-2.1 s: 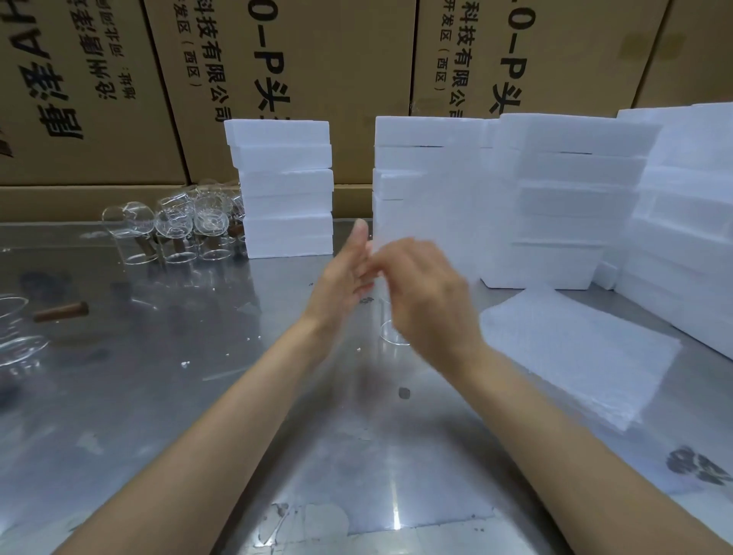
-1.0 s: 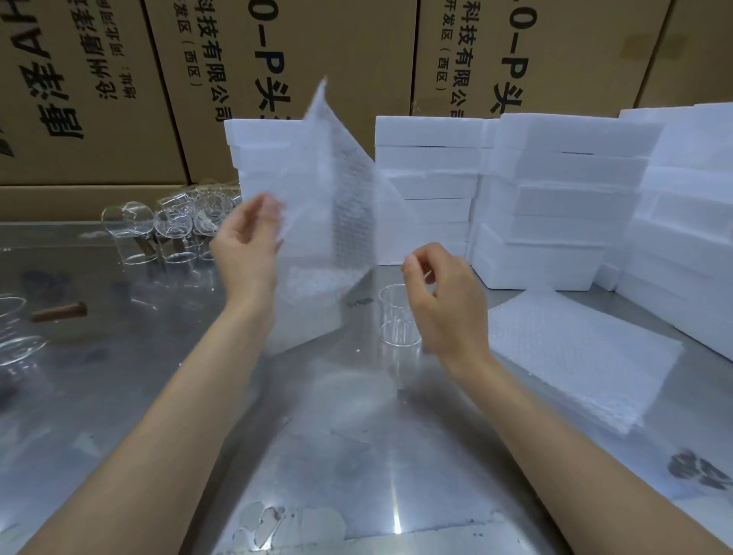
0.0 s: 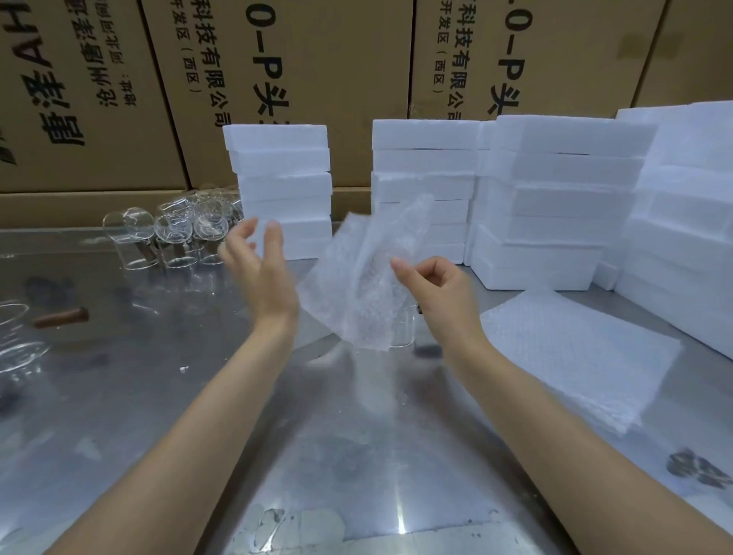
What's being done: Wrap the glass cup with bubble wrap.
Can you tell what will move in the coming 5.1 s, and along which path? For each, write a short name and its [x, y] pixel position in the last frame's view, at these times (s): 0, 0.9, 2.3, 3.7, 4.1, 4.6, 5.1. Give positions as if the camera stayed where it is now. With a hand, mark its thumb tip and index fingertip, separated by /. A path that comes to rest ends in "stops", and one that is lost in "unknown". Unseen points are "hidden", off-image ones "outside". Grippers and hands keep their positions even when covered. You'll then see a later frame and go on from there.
bubble wrap sheet: [366, 272] [338, 262] [379, 274] [434, 289] [442, 296] [446, 304] [442, 302]
glass cup with wooden handle: [395, 318] [395, 316] [379, 297] [401, 287] [410, 287] [405, 296] [400, 305]
left hand: [270, 219]/[261, 219] [309, 235]/[314, 233] [395, 256]/[397, 253] [381, 298]/[360, 240] [388, 305]/[388, 238] [396, 324]/[389, 257] [405, 333]/[398, 272]
right hand: [393, 260]/[411, 282] [431, 279]/[434, 304] [390, 275]/[388, 283] [433, 275]/[425, 278] [446, 299]/[441, 293] unknown

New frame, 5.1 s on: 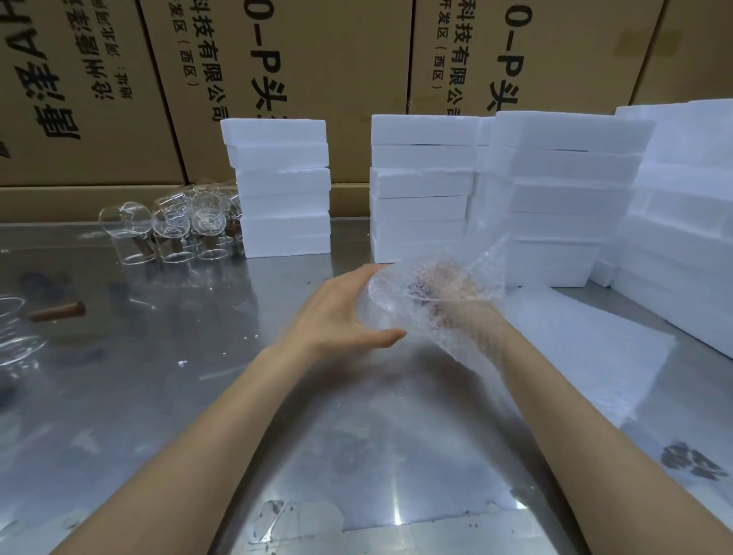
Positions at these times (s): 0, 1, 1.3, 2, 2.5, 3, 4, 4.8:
bubble wrap sheet: [441, 298] [410, 280] [403, 296] [377, 298] [375, 297] [390, 306] [392, 318] [396, 324]
glass cup with wooden handle: [399, 300] [391, 306] [397, 322] [388, 324] [384, 320] [394, 320] [392, 322] [397, 325]
left hand: [403, 328]/[397, 268] [401, 332]/[397, 294] [415, 346]/[412, 303] [408, 324]/[407, 293] [396, 302]/[406, 285] [417, 313]/[378, 272] [406, 322]/[400, 312] [271, 172]/[270, 159]
right hand: [427, 294]/[426, 301] [429, 253]/[422, 261] [401, 266]/[412, 283] [388, 288]/[415, 305] [376, 280]/[367, 262] [394, 296]/[400, 301] [398, 290]/[399, 322] [349, 167]/[328, 175]

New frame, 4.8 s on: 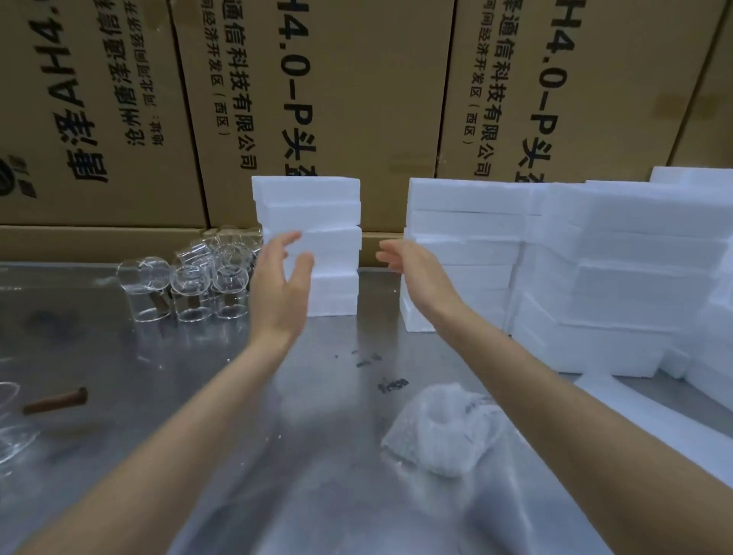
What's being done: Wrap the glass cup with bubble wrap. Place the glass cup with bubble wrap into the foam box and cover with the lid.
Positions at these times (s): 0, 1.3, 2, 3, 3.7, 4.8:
bubble wrap sheet: [443, 429] [443, 429] [443, 429] [462, 440] [400, 363] [411, 386]
glass cup with wooden handle: [444, 433] [444, 433] [444, 433] [463, 442] [394, 368] [401, 390]
white foam box base: [309, 214] [306, 244] [413, 402] [436, 426] stops
white foam box lid: [307, 189] [305, 208] [411, 350] [400, 316] [349, 293] [420, 333]
left hand: [309, 248]/[307, 230] [275, 238]/[256, 209] [371, 382]/[342, 356] [381, 352]/[361, 319] [328, 332]/[330, 317] [390, 366]/[362, 324]
right hand: [395, 243]/[370, 249] [374, 237]/[359, 254] [497, 372]/[499, 403] [493, 395]/[515, 414] [433, 338]/[444, 349] [515, 328]/[497, 334]

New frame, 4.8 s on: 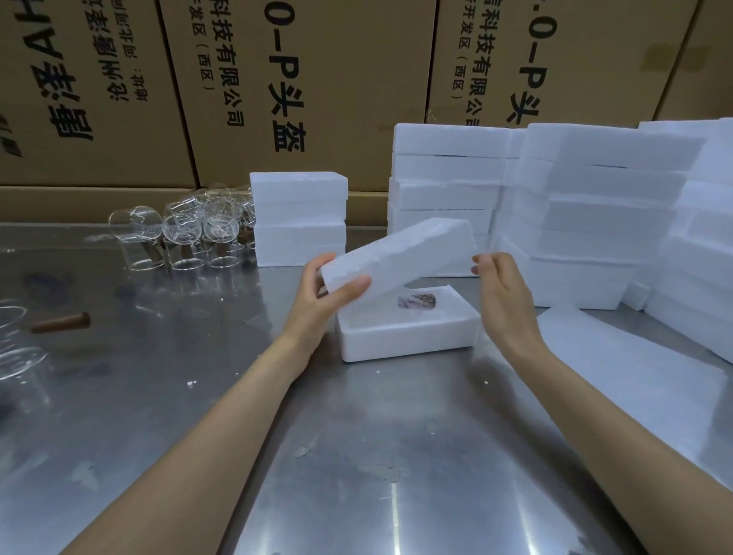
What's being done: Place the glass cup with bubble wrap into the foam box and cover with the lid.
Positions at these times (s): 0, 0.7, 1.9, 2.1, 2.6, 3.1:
white foam box base: [409, 327] [409, 327] [411, 337] [409, 333] [433, 305] [448, 289]
white foam box lid: [397, 259] [402, 290] [402, 295] [402, 293] [427, 270] [445, 258]
left hand: [368, 283]/[345, 256] [381, 308]/[353, 261] [374, 326]/[345, 256] [376, 321]/[340, 256] [406, 292]/[381, 265] [416, 288]/[395, 256]
right hand: [486, 255]/[470, 263] [466, 267]/[458, 270] [466, 275]/[465, 274] [463, 276]/[466, 271] [476, 267]/[472, 271] [493, 269]/[489, 253]

